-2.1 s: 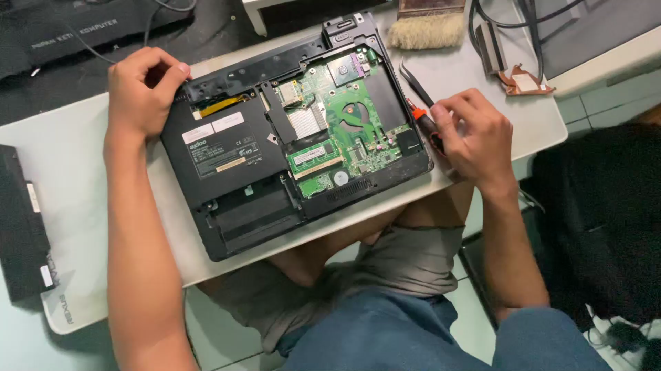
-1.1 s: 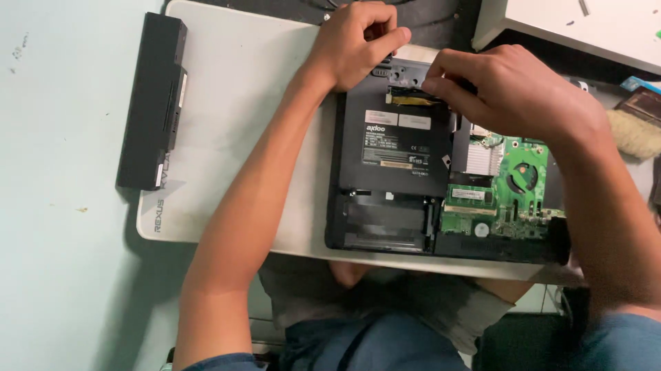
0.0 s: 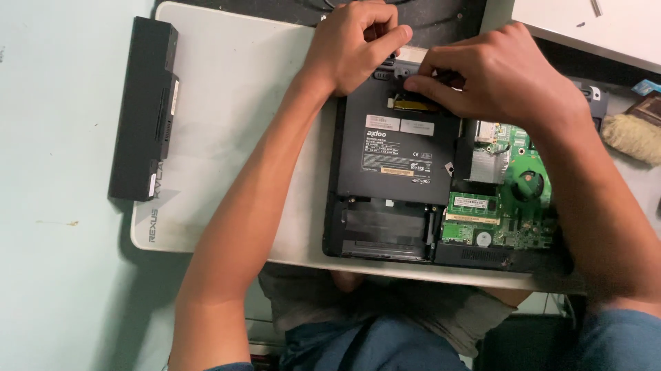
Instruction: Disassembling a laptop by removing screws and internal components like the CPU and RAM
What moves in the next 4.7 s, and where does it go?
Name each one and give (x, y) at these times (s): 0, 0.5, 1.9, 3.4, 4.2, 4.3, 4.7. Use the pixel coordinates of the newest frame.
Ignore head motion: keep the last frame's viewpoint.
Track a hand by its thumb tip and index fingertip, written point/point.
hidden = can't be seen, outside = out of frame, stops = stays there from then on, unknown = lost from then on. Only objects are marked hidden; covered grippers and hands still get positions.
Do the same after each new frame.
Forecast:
right hand: (410, 81)/(436, 79) (411, 80)/(438, 85) (405, 93)/(440, 102) (415, 73)/(426, 77) (409, 81)/(419, 83) (409, 81)/(421, 84) (409, 83)/(420, 90)

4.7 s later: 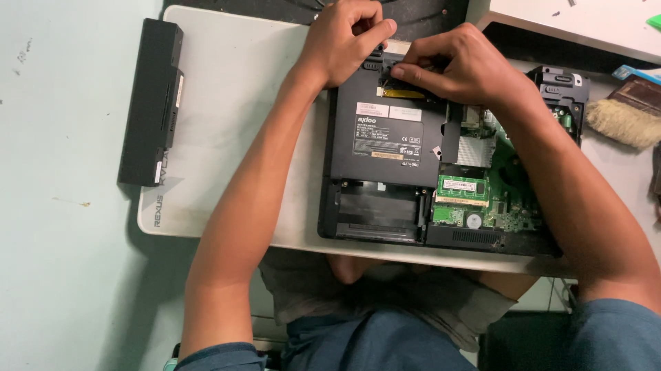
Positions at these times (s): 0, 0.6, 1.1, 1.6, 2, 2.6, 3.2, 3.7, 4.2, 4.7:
yellow ribbon cable: (402, 94) (400, 92) (391, 93) (388, 92) (390, 92) (396, 92) (393, 91) (400, 94) (402, 93) (426, 73)
left hand: (394, 24)/(367, 44) (393, 24)/(367, 44) (394, 24)/(372, 47) (393, 23)/(370, 47) (393, 24)/(370, 47) (394, 23)/(370, 46) (393, 24)/(374, 48) (394, 23)/(373, 47) (393, 24)/(375, 48) (405, 39)/(391, 48)
right hand: (393, 73)/(405, 81) (399, 74)/(416, 75) (388, 80)/(412, 86) (389, 79)/(415, 84) (393, 81)/(424, 88) (401, 73)/(421, 72) (399, 75)/(438, 83) (407, 79)/(433, 81) (407, 80)/(434, 85) (438, 59)/(454, 77)

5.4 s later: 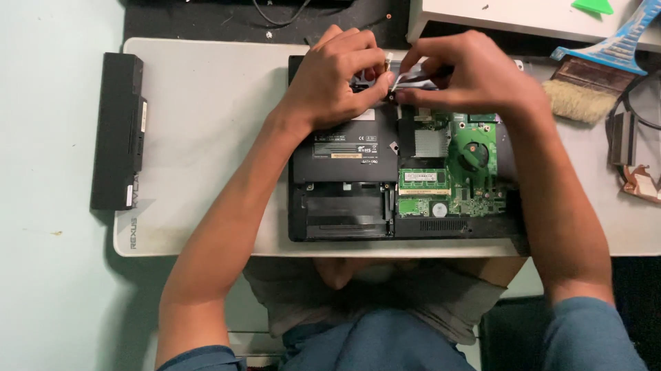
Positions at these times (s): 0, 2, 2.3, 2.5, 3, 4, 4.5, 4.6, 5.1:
black curved tweezers: (415, 79) hidden (483, 40) (427, 103) (430, 100) hidden hidden (529, 34) (551, 101)
left hand: (390, 75)/(375, 78) (362, 39)/(356, 45) (368, 81)/(366, 72) (354, 81)/(350, 66) (345, 42)/(340, 48) (354, 52)/(346, 60) (358, 47)/(345, 56) (359, 42)/(344, 50) (349, 34)/(337, 46)

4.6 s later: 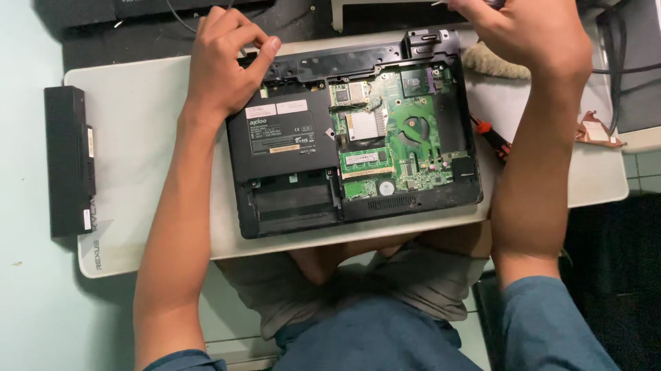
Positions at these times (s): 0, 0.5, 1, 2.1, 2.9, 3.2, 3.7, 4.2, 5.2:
black curved tweezers: (446, 3) (478, 64) (510, 126) stops
orange and black screwdriver: (494, 139) (494, 139) (494, 139) (319, 78) (332, 86) (319, 77) (335, 77) (328, 78) (311, 82)
left hand: (276, 39)/(266, 49) (266, 33)/(260, 47) (274, 34)/(266, 47) (325, 58)/(326, 68) (347, 81)/(345, 66) (346, 78)/(344, 74) (342, 78)/(339, 73) (338, 71)/(334, 66) (342, 95)/(342, 66)
right hand: outside/(495, 20) (493, 10)/(530, 36) (489, 132)/(502, 106) (337, 78)/(344, 74) (358, 81)/(365, 89) (353, 77)/(362, 81) (359, 79)/(365, 79) (354, 74)/(356, 71) (350, 80)/(354, 78)

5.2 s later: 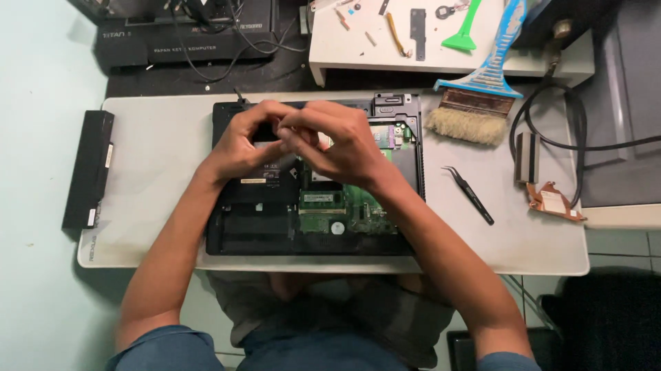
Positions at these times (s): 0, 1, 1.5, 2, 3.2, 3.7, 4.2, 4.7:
orange and black screwdriver: (275, 128) (240, 97) (239, 95) (245, 97) (261, 120) (271, 120) (424, 94) (418, 97)
left hand: (290, 143)/(296, 118) (234, 78)/(254, 90) (237, 81)/(253, 95) (242, 86)/(258, 100) (281, 124)/(288, 120) (257, 129)/(243, 108) (276, 115)/(270, 119) (277, 116)/(270, 120)
right hand: (283, 134)/(286, 133) (328, 41)/(327, 37) unknown

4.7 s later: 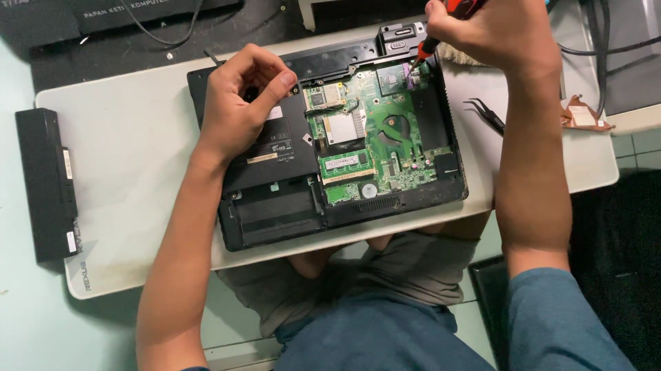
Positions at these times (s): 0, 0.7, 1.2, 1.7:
right hand: (435, 9)/(457, 25) (439, 19)/(459, 21) (424, 22)/(442, 15) (424, 39)/(431, 26)

